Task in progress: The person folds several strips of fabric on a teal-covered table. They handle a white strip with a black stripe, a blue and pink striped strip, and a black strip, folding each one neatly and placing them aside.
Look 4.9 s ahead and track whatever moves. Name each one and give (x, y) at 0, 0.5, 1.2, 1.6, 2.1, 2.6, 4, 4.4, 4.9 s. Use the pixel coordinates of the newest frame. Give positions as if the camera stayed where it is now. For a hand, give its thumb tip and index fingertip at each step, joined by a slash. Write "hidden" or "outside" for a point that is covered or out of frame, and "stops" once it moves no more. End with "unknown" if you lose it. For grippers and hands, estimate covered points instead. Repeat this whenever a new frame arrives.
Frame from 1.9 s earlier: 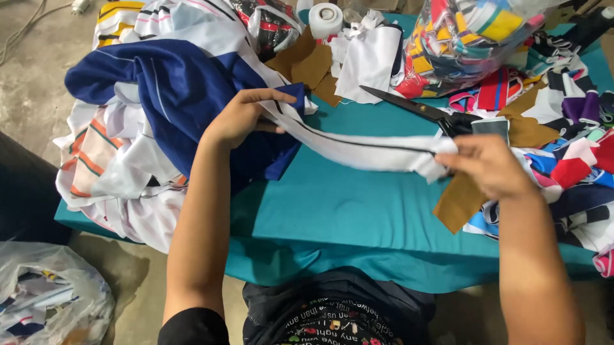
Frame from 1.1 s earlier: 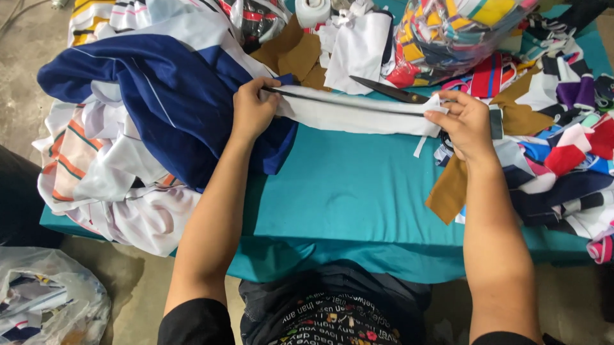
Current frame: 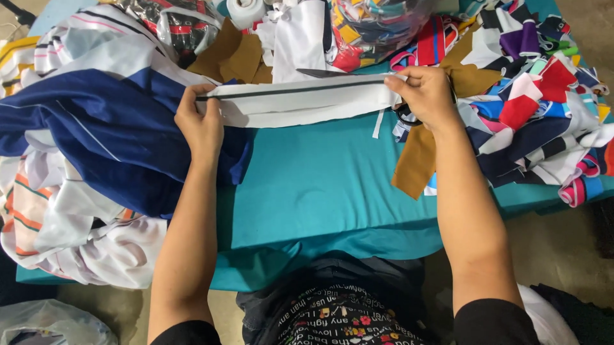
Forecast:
white fabric strip with black stripe: (305, 100) (316, 113) (326, 98) (309, 104) (325, 106) (300, 109) (318, 109) (330, 111) (330, 116)
left hand: (211, 104)/(214, 90) (232, 102)/(237, 104) (236, 108)/(243, 109) (207, 103)/(213, 107) (241, 123)/(246, 122) (197, 117)/(192, 128) (239, 123)/(235, 117) (244, 131)/(242, 123) (249, 140)/(244, 131)
right hand: (387, 78)/(393, 80) (385, 83)/(392, 81) (406, 67)/(409, 61) (399, 81)/(402, 72) (402, 72)/(402, 72) (399, 87)/(402, 82) (399, 82)/(405, 76) (411, 73)/(417, 74) (407, 76)/(411, 75)

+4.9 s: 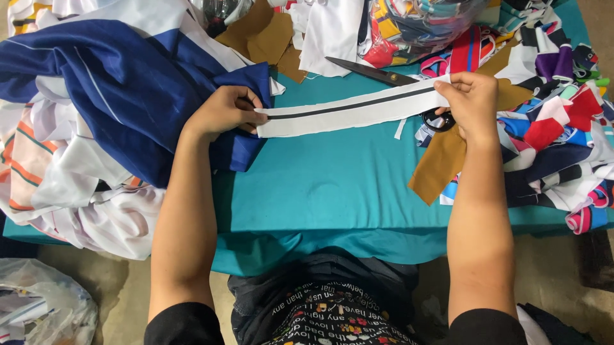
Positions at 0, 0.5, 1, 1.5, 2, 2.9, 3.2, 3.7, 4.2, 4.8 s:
white fabric strip with black stripe: (353, 109) (354, 111) (354, 111) (359, 108) (365, 105) (316, 117) (325, 114) (296, 121) (311, 117) (312, 117)
left hand: (268, 121)/(264, 111) (269, 122)/(264, 112) (268, 122)/(265, 112) (271, 120)/(267, 115) (368, 144)/(374, 109) (263, 106)/(269, 101) (262, 108)/(267, 102) (264, 109)/(269, 105) (277, 123)/(273, 113) (271, 119)/(271, 116)
right hand: (436, 81)/(439, 81) (441, 81)/(442, 81) (440, 78)/(442, 81) (445, 75)/(450, 77) (448, 75)/(450, 77) (328, 92)/(329, 87) (287, 110)/(286, 102) (290, 97)/(291, 93) (347, 101)/(356, 110) (355, 100)/(357, 103)

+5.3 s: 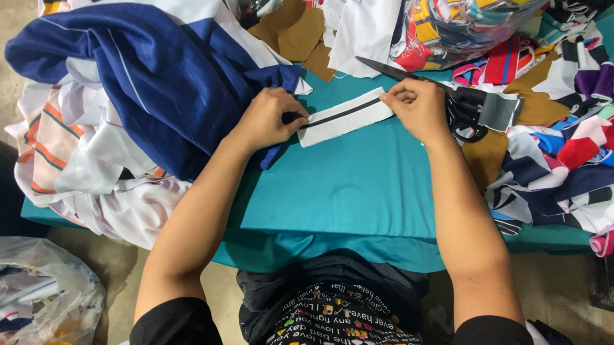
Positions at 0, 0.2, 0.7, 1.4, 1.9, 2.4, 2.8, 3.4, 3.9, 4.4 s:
white fabric strip with black stripe: (345, 117) (354, 116) (355, 117) (354, 120) (326, 133) (338, 127) (335, 126) (359, 118) stops
left hand: (305, 121)/(306, 119) (313, 123)/(314, 120) (315, 125)/(317, 126) (325, 135)/(324, 127) (318, 134)/(318, 118) (323, 133)/(320, 131) (324, 132)/(333, 112) (343, 127)/(347, 123) (349, 117)/(353, 112) (346, 118)/(351, 114)
right hand: (388, 96)/(389, 96) (398, 94)/(399, 94) (399, 101)/(400, 97) (383, 98)/(382, 95) (330, 127)/(329, 126) (357, 114)/(363, 110) (342, 117)/(343, 107) (366, 121)/(365, 111) (371, 118)/(369, 111) (373, 119)/(371, 113)

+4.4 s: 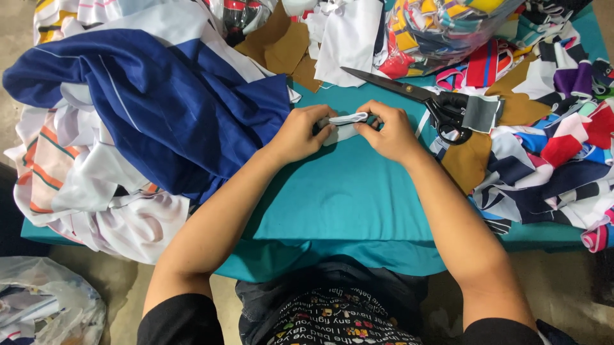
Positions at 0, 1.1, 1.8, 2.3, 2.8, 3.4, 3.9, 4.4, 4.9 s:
left hand: (332, 125)/(336, 121) (339, 119)/(343, 119) (340, 119)/(339, 112) (338, 119)/(338, 112) (337, 119)/(340, 109) (336, 120)/(336, 105) (341, 125)/(342, 114) stops
right hand: (359, 125)/(356, 120) (353, 119)/(347, 113) (352, 119)/(348, 111) (352, 121)/(347, 111) (354, 122)/(348, 113) (348, 128)/(344, 120) (348, 128)/(357, 102) (351, 121)/(345, 119) (349, 124)/(344, 126)

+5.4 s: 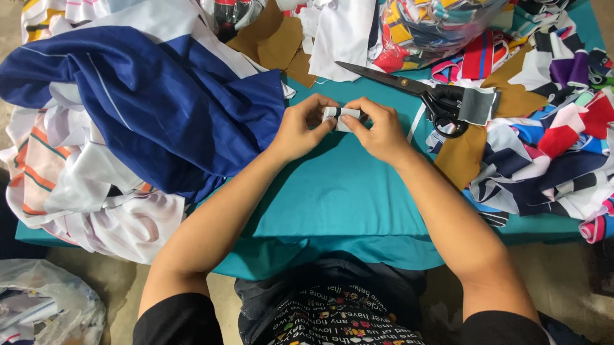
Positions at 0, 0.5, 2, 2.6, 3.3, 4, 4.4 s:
left hand: (333, 122)/(337, 108) (347, 107)/(341, 122) (357, 89)/(354, 98) (418, 182)/(400, 178) (440, 122)/(429, 128) (429, 90)/(435, 86) (436, 82)/(442, 83)

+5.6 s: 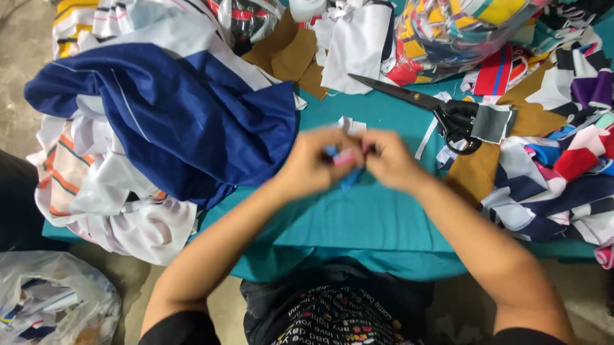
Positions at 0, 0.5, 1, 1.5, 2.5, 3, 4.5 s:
blue and pink striped fabric strip: (346, 163) (365, 125) (354, 103) (345, 107) (354, 148) (353, 136) (350, 106)
left hand: (356, 160)/(359, 155) (353, 142)/(354, 145) (323, 102)/(311, 101) (309, 88)/(328, 95) (334, 106)/(345, 125) (331, 102)/(349, 104) (347, 114)/(354, 115)
right hand: (363, 157)/(356, 158) (402, 95)/(390, 85) (397, 103)/(385, 91) (392, 92)/(389, 85) (354, 127)/(351, 111) (357, 178)/(354, 181) (352, 8)/outside

